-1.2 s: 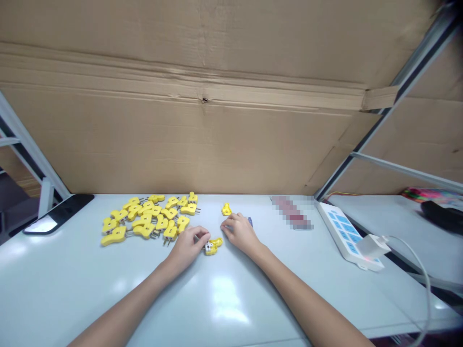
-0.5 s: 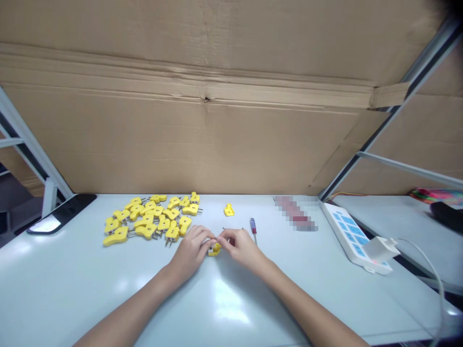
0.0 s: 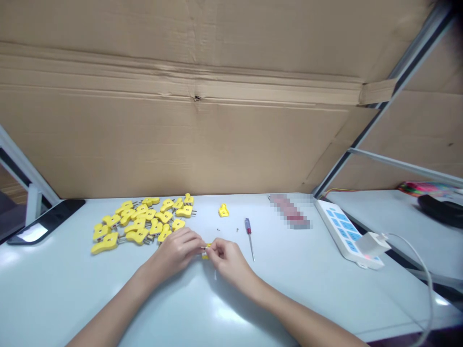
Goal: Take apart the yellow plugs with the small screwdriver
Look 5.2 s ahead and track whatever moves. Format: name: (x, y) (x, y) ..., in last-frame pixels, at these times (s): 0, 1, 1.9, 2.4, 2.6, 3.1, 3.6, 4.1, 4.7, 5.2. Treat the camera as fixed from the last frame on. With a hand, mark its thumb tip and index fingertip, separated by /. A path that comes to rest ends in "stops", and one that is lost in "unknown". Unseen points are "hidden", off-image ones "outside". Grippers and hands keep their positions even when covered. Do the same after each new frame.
left hand: (201, 246)/(204, 249) (205, 235)/(206, 241) (218, 230)/(221, 232) (213, 227)/(216, 230) (212, 227)/(216, 231) (211, 227)/(216, 230) (211, 227)/(216, 227) (208, 259)/(206, 240) (203, 255)/(205, 242) (205, 261)/(207, 244)
right hand: (208, 250)/(212, 260) (225, 225)/(221, 232) (235, 222)/(230, 227) (230, 225)/(228, 228) (228, 227)/(226, 230) (227, 229)/(227, 230) (227, 229)/(225, 230) (247, 216)/(247, 214) (223, 228)/(221, 232) (203, 252)/(204, 251)

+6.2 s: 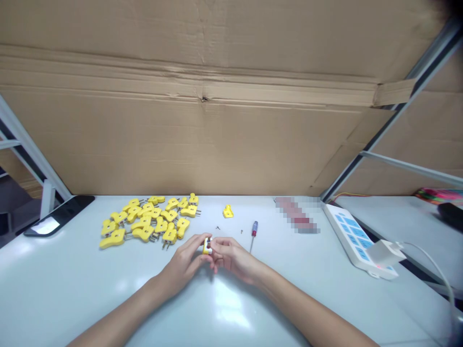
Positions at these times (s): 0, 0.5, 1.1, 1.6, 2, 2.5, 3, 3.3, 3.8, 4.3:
white plug insert with metal prongs: (208, 247) (208, 239) (215, 237) (210, 248) (197, 233) (199, 236) stops
yellow plug shell half: (205, 251) (205, 254) (208, 255) (209, 268) (207, 260) (207, 256) (217, 258) (216, 258) (212, 255) (216, 239)
left hand: (209, 253)/(212, 237) (210, 237)/(211, 247) (208, 240)/(212, 240) (208, 247)/(210, 243) (198, 232)/(196, 230) (199, 233)/(197, 231) stops
right hand: (209, 243)/(210, 254) (207, 240)/(208, 248) (211, 242)/(213, 235) (204, 259)/(208, 247) (206, 274)/(208, 257) (212, 263)/(210, 257) (228, 246)/(211, 241) (215, 270)/(221, 255) (214, 268)/(218, 259) (217, 250)/(218, 242)

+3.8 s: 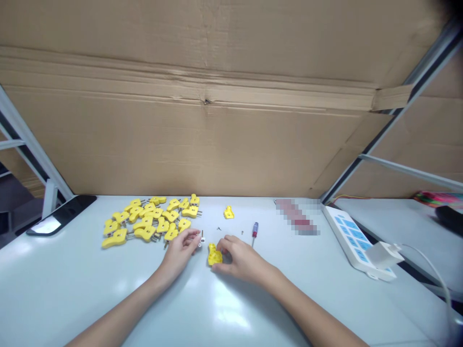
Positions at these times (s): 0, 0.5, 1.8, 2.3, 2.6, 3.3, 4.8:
white plug insert with metal prongs: (201, 239) (200, 238) (207, 246) (208, 253) (207, 253) (207, 254) (210, 251)
yellow plug shell half: (214, 255) (218, 239) (214, 213) stops
left hand: (203, 236)/(201, 233) (201, 235)/(200, 234) (211, 258)/(208, 240) (203, 253)/(209, 255) (205, 247)/(212, 256) (205, 242)/(214, 256) (208, 246)/(204, 262)
right hand: (216, 268)/(219, 259) (219, 250)/(220, 242) (209, 248)/(206, 239) (213, 253)/(210, 247) (209, 257)/(207, 252) (213, 257)/(207, 250) (211, 251)/(208, 254)

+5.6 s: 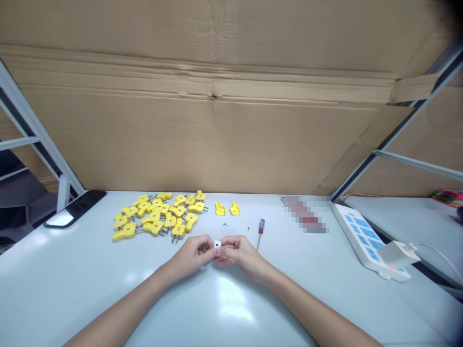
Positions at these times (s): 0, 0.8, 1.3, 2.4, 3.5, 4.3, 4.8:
left hand: (219, 248)/(211, 257) (215, 247)/(210, 254) (211, 250)/(206, 256) (216, 243)/(216, 240) (218, 246)/(219, 233) (219, 248)/(220, 237) (215, 252)/(217, 240)
right hand: (214, 252)/(214, 252) (213, 250)/(208, 249) (212, 256)/(208, 259) (218, 248)/(210, 235) (220, 247)/(216, 229) (218, 244)/(212, 239) (217, 239)/(221, 248)

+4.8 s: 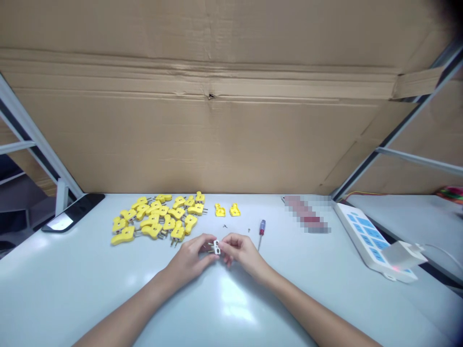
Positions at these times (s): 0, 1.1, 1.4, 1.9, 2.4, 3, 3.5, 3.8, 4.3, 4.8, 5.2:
small screwdriver with blue and red handle: (261, 234) (261, 234) (259, 235) (258, 228) (233, 233) (235, 233) stops
left hand: (214, 254)/(217, 243) (209, 252)/(215, 250) (209, 253)/(216, 251) (210, 256)/(217, 253) (213, 262)/(219, 251) (212, 259)/(213, 251) (212, 257)/(214, 253) (213, 259)/(215, 254) (216, 260)/(218, 254) (213, 257)/(216, 248) (214, 262)/(219, 252)
right hand: (217, 242)/(221, 251) (250, 222)/(247, 221) (259, 223)/(262, 216) (259, 213)/(257, 208) (241, 222)/(245, 214) (241, 225)/(246, 216) (243, 229)/(248, 219) (241, 236)/(245, 224) (241, 227)/(246, 220) (246, 223)/(244, 215) (242, 223)/(242, 212)

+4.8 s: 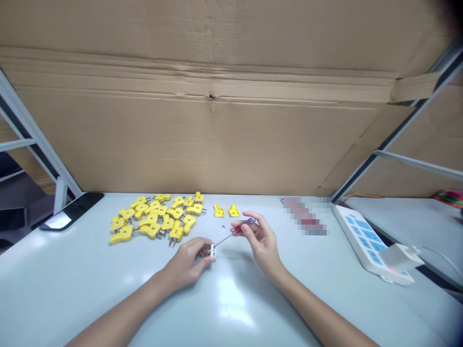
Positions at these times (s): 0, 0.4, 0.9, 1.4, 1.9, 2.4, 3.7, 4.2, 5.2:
white plug insert with metal prongs: (212, 251) (213, 256) (214, 258) (212, 243) (207, 239) (205, 247) (214, 238) (211, 241) (212, 245)
small screwdriver with blue and red handle: (234, 232) (235, 236) (237, 234) (255, 225) (260, 236) stops
left hand: (211, 257)/(214, 249) (212, 262)/(217, 253) (212, 265)/(218, 255) (214, 253)/(215, 239) (210, 247)/(210, 233) (203, 256)/(213, 248) (217, 245)/(216, 236) (213, 240)/(207, 256) (214, 251)/(210, 250)
right hand: (244, 224)/(243, 215) (240, 224)/(241, 213) (245, 222)/(252, 219) (253, 208)/(257, 207) (256, 223)/(254, 221) (256, 220)/(256, 217) (216, 242)/(218, 254) (211, 244)/(211, 241) (211, 251)/(212, 247)

